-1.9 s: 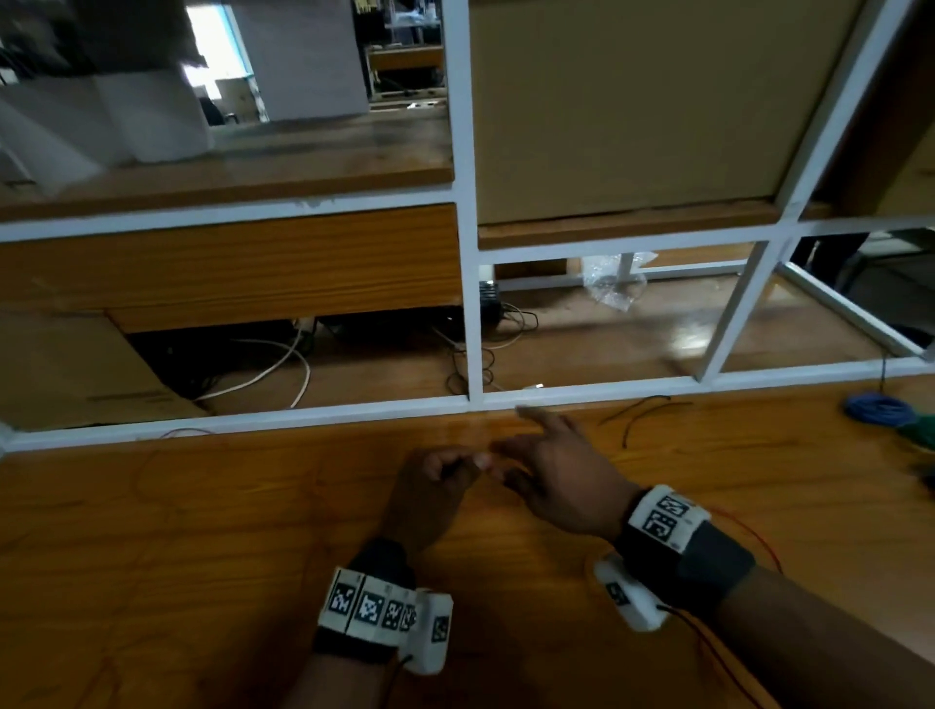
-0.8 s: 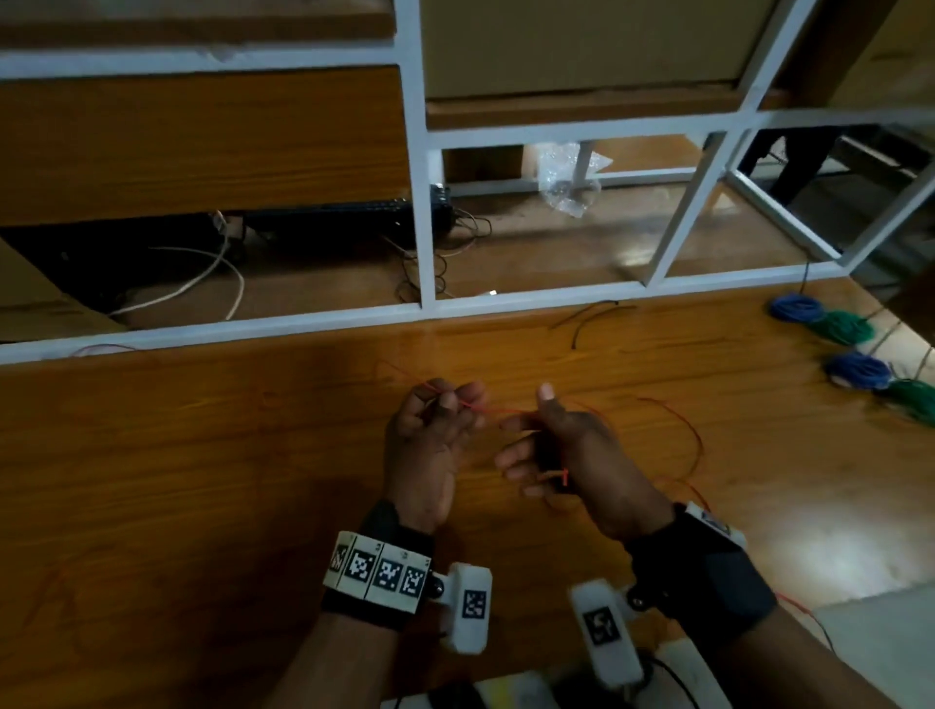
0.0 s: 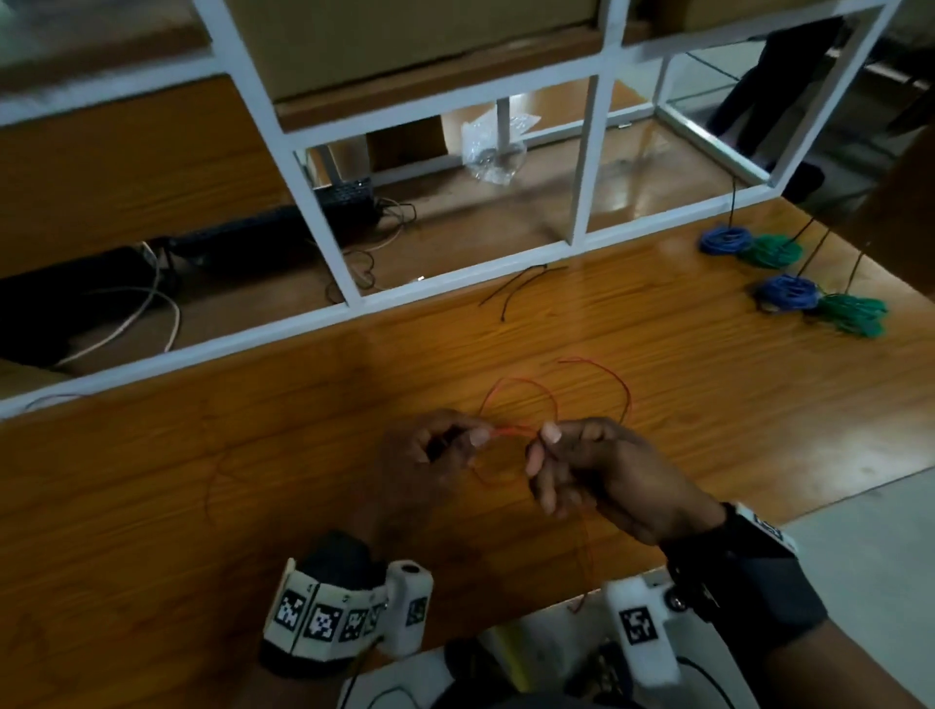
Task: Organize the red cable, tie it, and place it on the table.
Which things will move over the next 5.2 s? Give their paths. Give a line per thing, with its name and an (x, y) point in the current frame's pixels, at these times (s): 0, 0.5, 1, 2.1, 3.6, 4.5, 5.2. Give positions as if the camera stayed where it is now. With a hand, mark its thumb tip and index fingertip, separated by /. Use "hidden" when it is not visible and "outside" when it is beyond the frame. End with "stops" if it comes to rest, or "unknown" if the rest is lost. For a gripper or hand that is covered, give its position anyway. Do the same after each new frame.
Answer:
red cable: (523, 421) (476, 386) (371, 366) (385, 334) (376, 335) (388, 349) (425, 243)
left hand: (487, 423)/(494, 434) (452, 407)/(463, 424) (309, 351)/(315, 356) (389, 259)/(388, 270) (402, 256)/(408, 252) (330, 271)/(334, 265) (403, 297)/(430, 307)
right hand: (537, 428)/(528, 473) (467, 315)/(425, 325) (394, 379)/(387, 405) (361, 337)/(336, 345) (344, 351)/(314, 354) (388, 366)/(379, 392) (438, 196)/(400, 177)

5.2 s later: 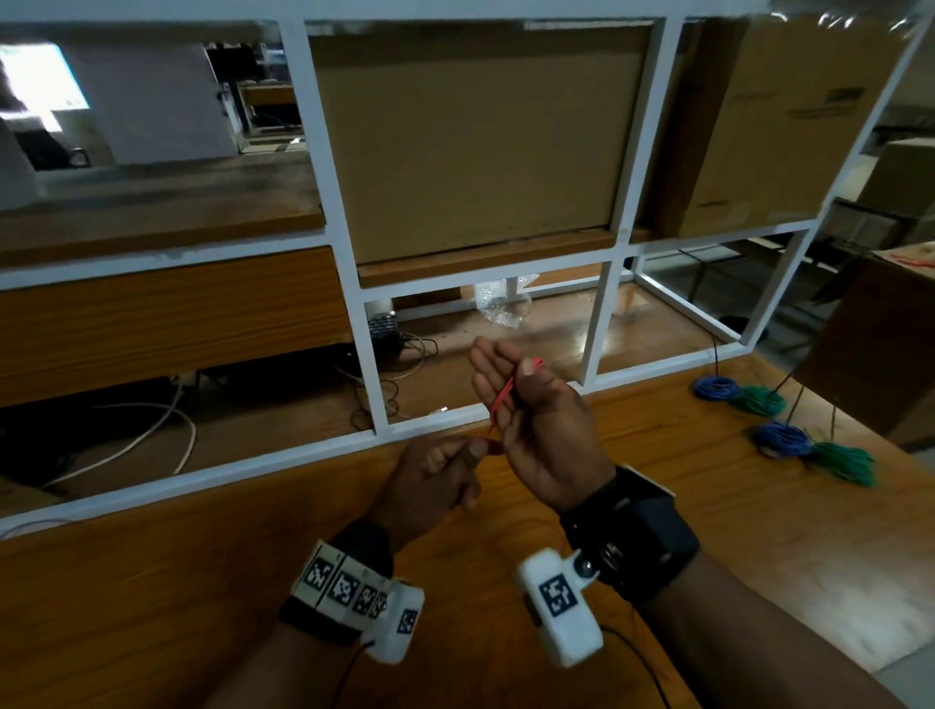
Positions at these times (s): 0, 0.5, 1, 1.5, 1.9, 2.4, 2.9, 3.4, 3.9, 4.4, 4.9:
red cable: (505, 395) (477, 454) (503, 495) (574, 364) (551, 380) (498, 498) (520, 446) (604, 395) (526, 487) (499, 512) (583, 372)
left hand: (479, 440)/(503, 450) (438, 464)/(443, 466) (472, 437)/(474, 438) (496, 466)/(502, 468) (494, 467)/(503, 477) (474, 436)/(478, 428) (498, 461)/(514, 470) (526, 539)/(537, 547) (452, 462)/(452, 472) (476, 425)/(484, 447) (527, 545)/(515, 548)
right hand: (523, 358)/(491, 341) (479, 465)/(470, 480) (487, 470)/(463, 485) (555, 374)/(540, 352) (534, 421)/(517, 381) (493, 507)/(474, 528) (535, 403)/(511, 394) (603, 385)/(586, 369) (515, 497)/(514, 518) (502, 509)/(465, 536) (591, 346)/(557, 341)

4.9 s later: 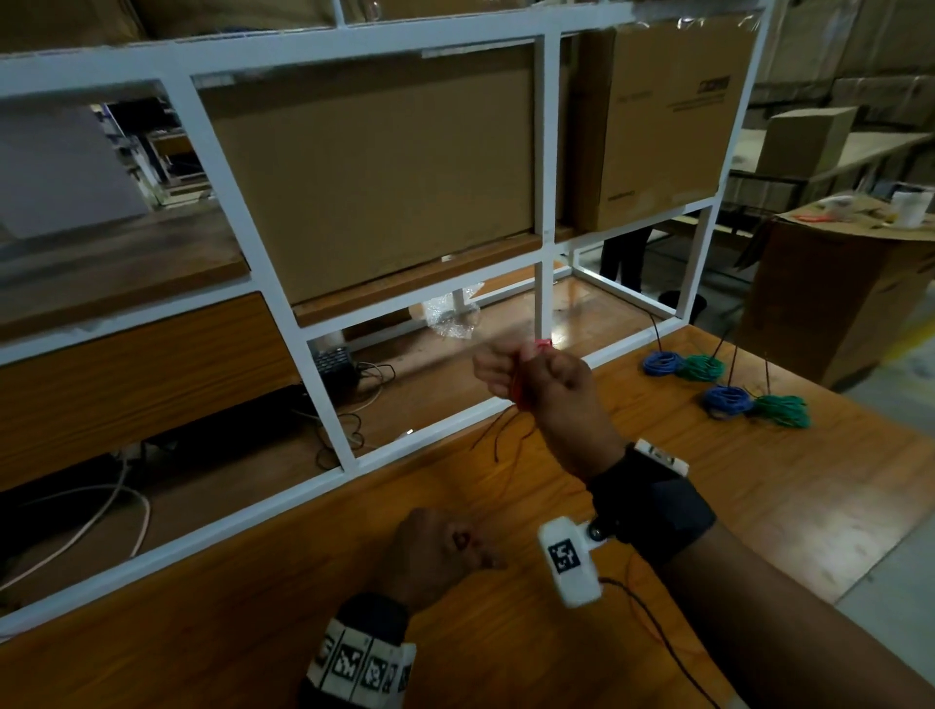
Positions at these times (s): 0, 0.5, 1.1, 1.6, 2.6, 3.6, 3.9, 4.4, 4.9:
red cable: (526, 373) (504, 466) (483, 496) (498, 385) (471, 479) (472, 482) (487, 502) (494, 410) (483, 466)
left hand: (502, 552)/(492, 556) (451, 555)/(442, 552) (466, 485)/(469, 482) (498, 554)/(477, 545) (441, 401)/(439, 399) (448, 464)/(445, 467) (467, 445)/(467, 444) (494, 470)/(512, 490) (452, 468)/(452, 480)
right hand: (527, 348)/(496, 348) (505, 498)/(494, 493) (470, 464)/(450, 489) (475, 392)/(459, 393) (460, 480)/(445, 484) (472, 490)/(473, 517) (480, 498)/(464, 527) (507, 373)/(477, 376) (485, 483)/(480, 498)

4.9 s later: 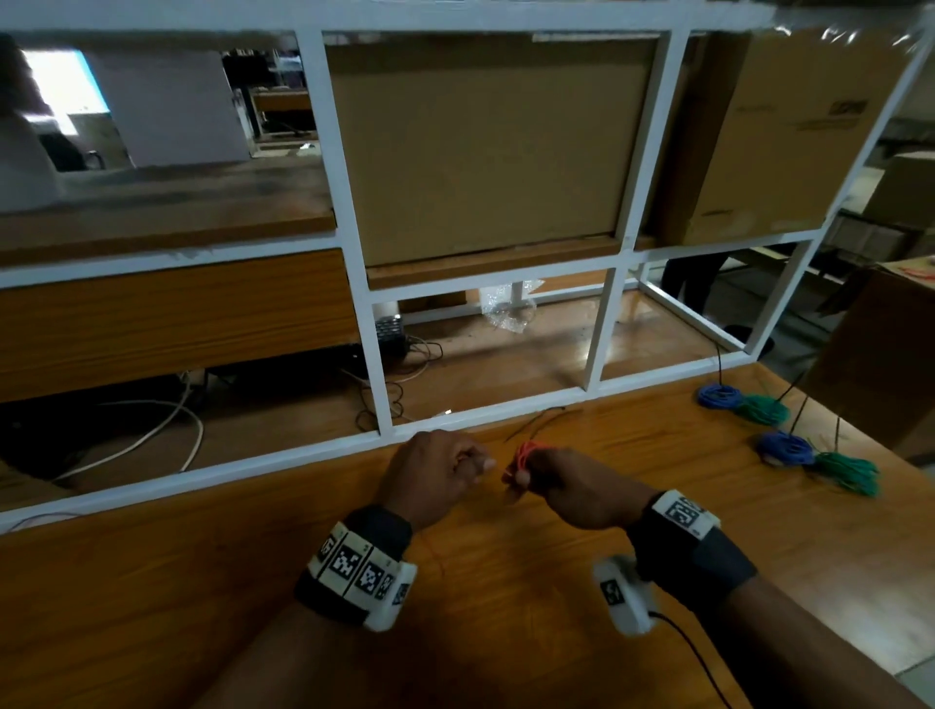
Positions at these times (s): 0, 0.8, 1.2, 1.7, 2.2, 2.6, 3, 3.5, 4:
red cable: (523, 458) (572, 398) (534, 439) (518, 491) (536, 395) (515, 535) (530, 469) (537, 460) (528, 510)
left hand: (494, 453)/(491, 464) (520, 455)/(530, 458) (497, 470)/(499, 476) (494, 459)/(507, 468) (520, 497)/(521, 510) (501, 500)/(495, 497) (513, 459)/(525, 448) (487, 509)/(495, 512) (502, 449)/(513, 459)
right hand: (522, 475)/(514, 488) (596, 363)/(569, 358) (533, 463)/(524, 475) (519, 458)/(499, 486) (515, 409)/(510, 422) (505, 513)/(518, 553) (536, 432)/(503, 444) (528, 483)/(526, 493) (524, 473)/(501, 493)

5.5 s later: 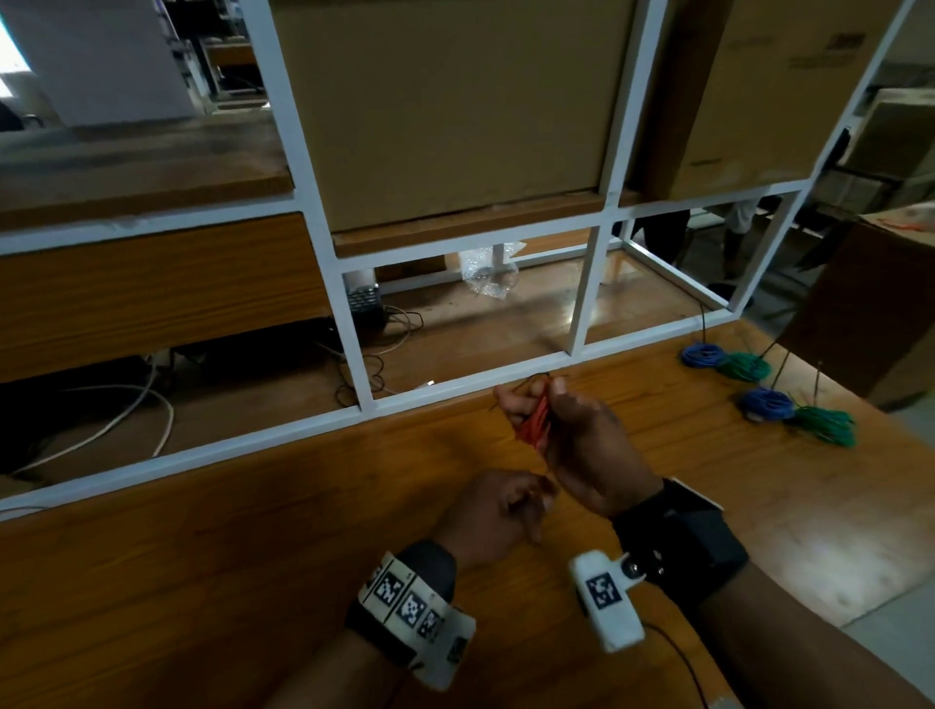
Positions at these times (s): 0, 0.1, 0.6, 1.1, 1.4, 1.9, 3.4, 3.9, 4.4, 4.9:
red cable: (536, 421) (560, 409) (542, 530) (565, 516) (558, 507) (549, 518) (515, 518) (498, 438) (478, 423) (468, 457)
black cable tie: (526, 392) (526, 392) (526, 392) (526, 392) (526, 392) (526, 392) (526, 392) (526, 392) (516, 408) (505, 425)
left hand: (548, 500)/(560, 506) (552, 497)/(561, 507) (530, 491)/(530, 468) (539, 490)/(549, 465) (543, 491)/(548, 449) (539, 484)/(546, 461) (493, 502)/(502, 491) (480, 434)/(477, 427) (458, 419)/(456, 414) (448, 453)/(455, 449)
right hand: (548, 384)/(518, 399) (547, 398)/(529, 425) (533, 514)/(519, 550) (551, 473)/(532, 515) (547, 473)/(545, 500) (534, 479)/(537, 514) (526, 493)/(515, 483) (569, 413)/(567, 419) (516, 410)/(525, 414) (537, 465)/(540, 465)

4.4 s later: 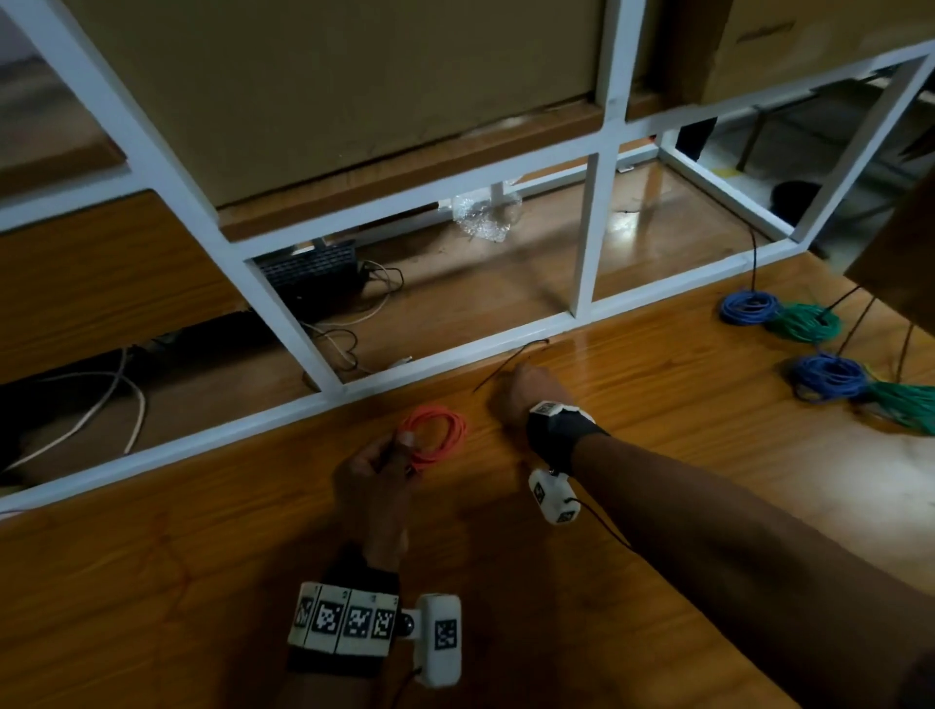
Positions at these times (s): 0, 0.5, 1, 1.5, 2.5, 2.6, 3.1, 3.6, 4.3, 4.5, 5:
red cable: (434, 436) (424, 474) (375, 464) (399, 476) (436, 471) (439, 471) (458, 480) (461, 474) (452, 467) (457, 481) (438, 475)
black cable tie: (498, 400) (484, 427) (455, 498) (460, 496) (440, 482) (443, 485) (461, 498) (458, 497) (455, 491) (458, 507) (453, 506)
left hand: (407, 433)/(407, 425) (402, 469)/(410, 464) (355, 466)/(349, 460) (389, 478)/(381, 461) (412, 472)/(411, 458) (415, 473)/(414, 458) (433, 488)/(430, 471) (442, 481)/(431, 462) (432, 477)/(419, 459) (437, 479)/(425, 461) (425, 471)/(421, 450)
right hand: (499, 396)/(508, 402) (516, 472)/(520, 471) (517, 511)/(506, 526) (509, 505)/(506, 515) (488, 520)/(480, 525) (488, 521)/(480, 525) (495, 530)/(499, 540) (502, 527)/(504, 513) (495, 543)/(495, 533) (495, 507)/(490, 497) (457, 477)/(447, 463)

